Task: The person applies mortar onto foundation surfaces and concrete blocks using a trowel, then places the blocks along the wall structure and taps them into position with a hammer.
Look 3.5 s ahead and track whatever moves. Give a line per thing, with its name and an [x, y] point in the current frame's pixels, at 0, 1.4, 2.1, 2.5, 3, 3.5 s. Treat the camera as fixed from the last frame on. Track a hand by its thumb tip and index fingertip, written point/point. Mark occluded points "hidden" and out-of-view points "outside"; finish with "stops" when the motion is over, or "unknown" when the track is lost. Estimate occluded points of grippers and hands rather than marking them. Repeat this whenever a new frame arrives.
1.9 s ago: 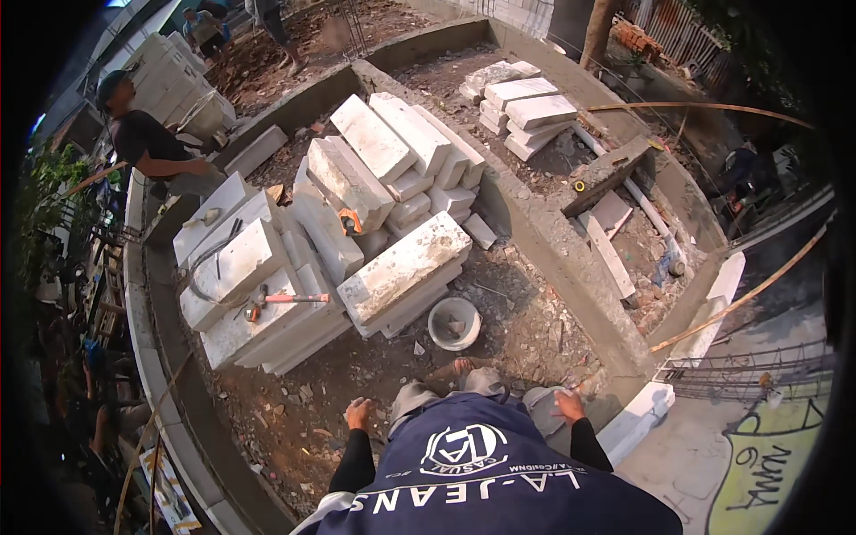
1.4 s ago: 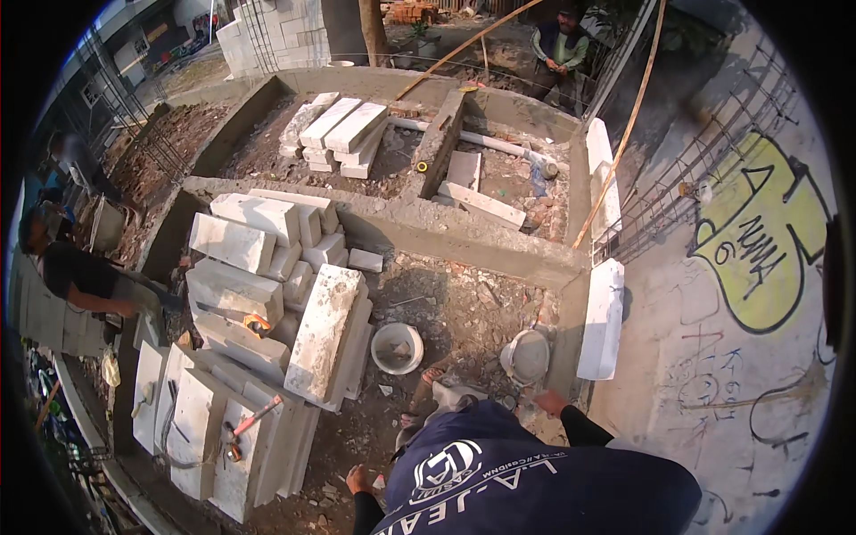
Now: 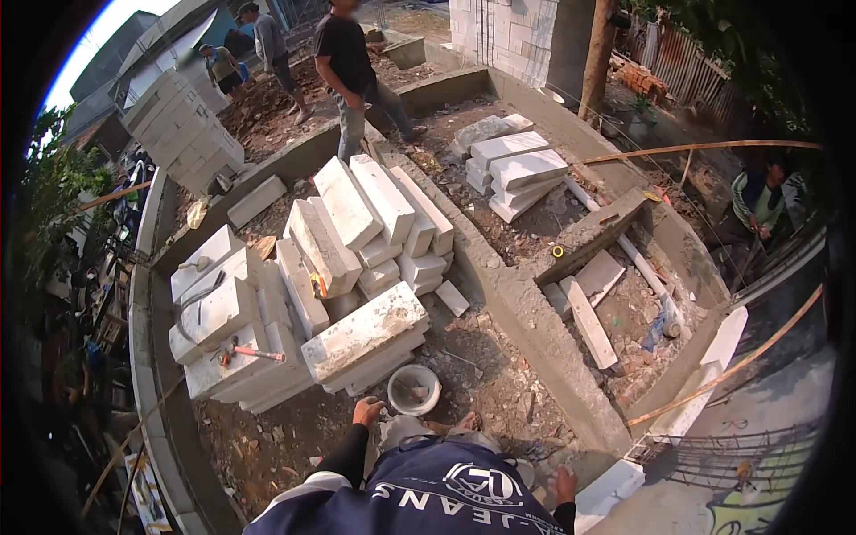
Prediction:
small round yellow and black tape measure: [558, 250] [558, 250] [558, 250] [561, 245] [470, 351] [398, 366]
left hand: [384, 404]/[378, 399] [402, 314]/[395, 317] [419, 382]/[410, 390] [454, 423]/[442, 432] [458, 451]/[450, 462] [425, 485]/[425, 492]
right hand: [560, 465]/[558, 465] [559, 392]/[560, 396] [566, 252]/[581, 258] [560, 251]/[577, 249] [469, 361]/[468, 352] [441, 370]/[420, 349]

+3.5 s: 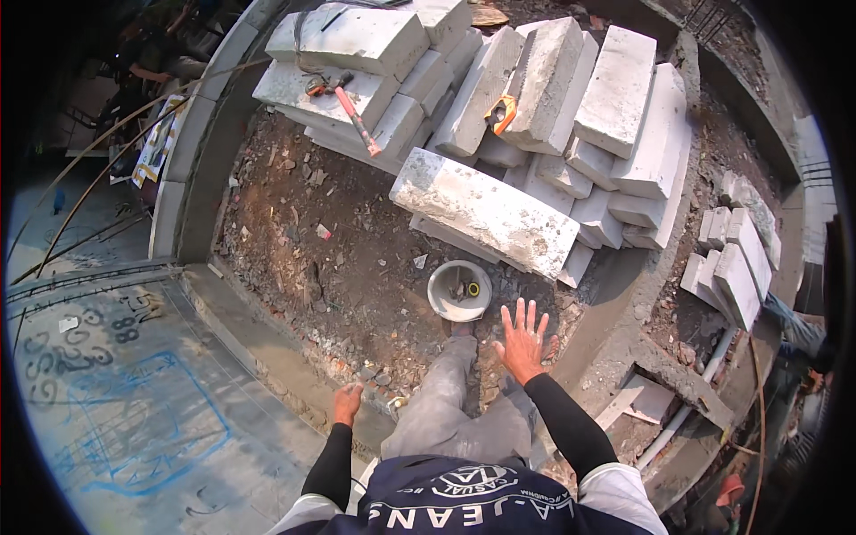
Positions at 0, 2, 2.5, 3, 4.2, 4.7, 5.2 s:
left hand: [363, 384]/[358, 381] [626, 387]/[626, 369] [552, 286]/[558, 277] [561, 289]/[561, 269] [612, 217]/[606, 198] [572, 203]/[575, 193] [598, 209]/[596, 188]
right hand: [496, 343]/[509, 307] [617, 351]/[610, 346] [568, 454]/[561, 457] [549, 448]/[550, 444] [567, 452]/[562, 452] [587, 435]/[583, 433] [557, 439]/[549, 442]

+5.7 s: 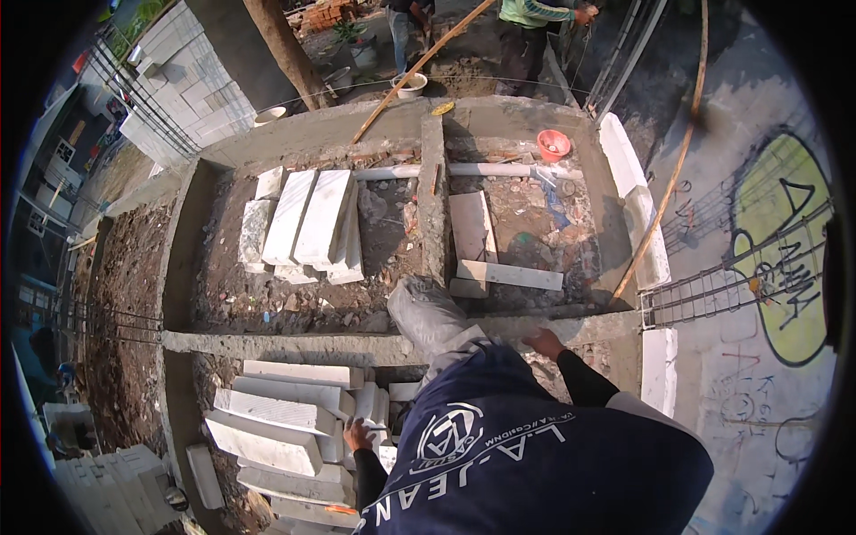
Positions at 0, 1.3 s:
left hand: [361, 420]/[348, 411] [273, 139]/[266, 136]
right hand: [519, 342]/[527, 332] [518, 209]/[524, 207]

